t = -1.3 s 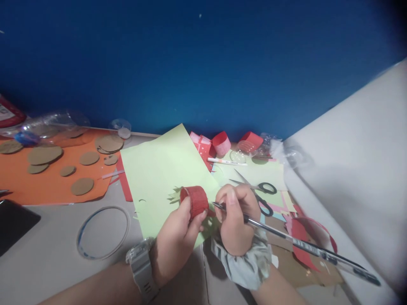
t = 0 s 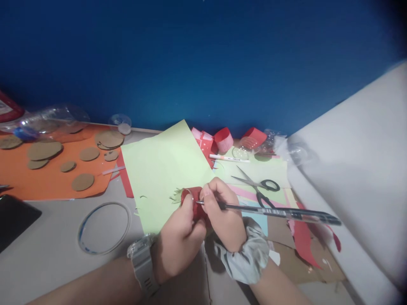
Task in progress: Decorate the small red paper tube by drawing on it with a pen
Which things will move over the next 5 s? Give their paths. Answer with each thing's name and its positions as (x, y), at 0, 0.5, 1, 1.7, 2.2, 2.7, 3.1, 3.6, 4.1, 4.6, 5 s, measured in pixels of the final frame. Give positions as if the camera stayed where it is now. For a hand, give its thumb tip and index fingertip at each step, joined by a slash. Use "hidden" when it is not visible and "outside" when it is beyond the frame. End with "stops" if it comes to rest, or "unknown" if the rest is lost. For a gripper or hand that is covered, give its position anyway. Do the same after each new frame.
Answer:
black pen: (272, 212) (270, 206) (271, 207) (271, 209) (302, 237) (273, 208) (270, 208) (268, 202) (268, 205) (268, 209) (267, 206)
left hand: (199, 217)/(205, 206) (201, 216)/(206, 203) (201, 217)/(206, 204) (200, 217)/(206, 204) (204, 208)/(204, 207) (203, 211)/(207, 204) (201, 211)/(207, 203) (201, 212)/(207, 203) (200, 211)/(205, 199) (202, 208)/(207, 198) (203, 208)/(206, 198)
right hand: (205, 190)/(209, 203) (202, 192)/(209, 205) (201, 193)/(209, 206) (200, 195)/(208, 210) (229, 186)/(228, 206) (206, 187)/(210, 203) stops

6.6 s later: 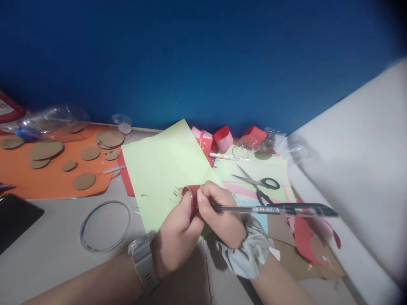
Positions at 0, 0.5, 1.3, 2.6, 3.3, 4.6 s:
black pen: (267, 210) (311, 236) (269, 202) (270, 204) (269, 207) (290, 224)
left hand: (203, 205)/(207, 200) (211, 208)/(213, 200) (206, 205)/(208, 194) (203, 205)/(207, 191) (203, 204)/(208, 194) (205, 208)/(212, 202)
right hand: (199, 193)/(207, 205) (242, 180)/(239, 201) (206, 184)/(212, 199) (202, 189)/(210, 202) (198, 195)/(208, 208) (211, 189)/(216, 203)

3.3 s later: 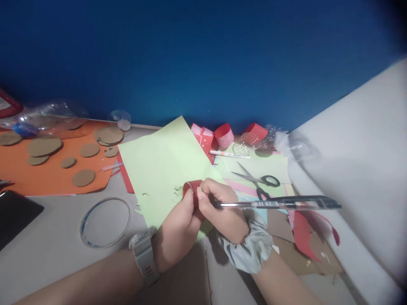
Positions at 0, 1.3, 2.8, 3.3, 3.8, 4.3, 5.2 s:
small red paper tube: (193, 193) (198, 192) (202, 188) (206, 193) (206, 191) (201, 191) (200, 191)
black pen: (270, 204) (291, 221) (314, 248) (324, 248) (324, 255) (286, 207) (282, 201)
left hand: (203, 201)/(208, 191) (205, 204)/(212, 199) (207, 200)/(208, 212) (215, 216)/(227, 204) (212, 206)/(218, 207) (205, 198)/(213, 194) (204, 199)/(212, 194)
right hand: (198, 192)/(208, 204) (211, 186)/(216, 200) (224, 188)/(225, 204) (236, 185)/(233, 202) (235, 187)/(232, 203) (211, 179)/(217, 194) (208, 182)/(216, 196)

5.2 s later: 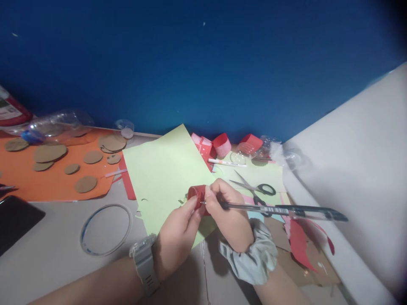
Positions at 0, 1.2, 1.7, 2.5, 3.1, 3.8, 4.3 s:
black pen: (275, 209) (274, 211) (273, 213) (273, 213) (274, 211) (274, 217) (275, 217)

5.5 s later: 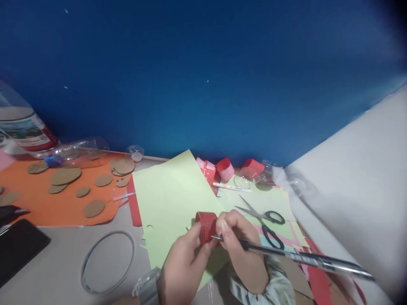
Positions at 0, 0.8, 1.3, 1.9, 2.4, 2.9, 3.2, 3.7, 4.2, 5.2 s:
black pen: (293, 255) outside (288, 291) (275, 269) (275, 262) (275, 258) (274, 259) (273, 263) (275, 259) (300, 299)
left hand: (212, 240)/(219, 228) (216, 235)/(216, 245) unknown
right hand: (221, 220)/(227, 238) (233, 251)/(232, 269) (220, 234)/(221, 249) (217, 225)/(220, 240) (214, 224)/(219, 240) (215, 225)/(220, 240) (213, 228)/(220, 243) (215, 225)/(220, 240) (213, 229)/(220, 243) (228, 234)/(226, 251)

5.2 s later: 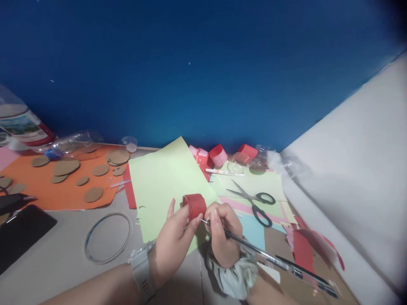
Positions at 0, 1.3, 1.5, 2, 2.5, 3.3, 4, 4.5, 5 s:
black pen: (270, 258) (258, 236) (256, 233) (256, 232) (257, 234) (270, 264) (269, 257) (264, 252) (262, 249)
left hand: (199, 214)/(205, 219) (200, 225)/(207, 209) (199, 225)/(206, 211) (200, 225)/(206, 213) (200, 225)/(207, 213) (196, 220)/(203, 218) (192, 210)/(205, 217) (194, 211)/(205, 223) (196, 211)/(203, 225)
right hand: (212, 210)/(210, 225) (202, 209)/(207, 221) (200, 211)/(208, 224) (199, 212)/(207, 226) (200, 213)/(207, 226) (208, 221)/(210, 235) (211, 216)/(213, 230) (202, 213)/(208, 225) (202, 213)/(208, 225)

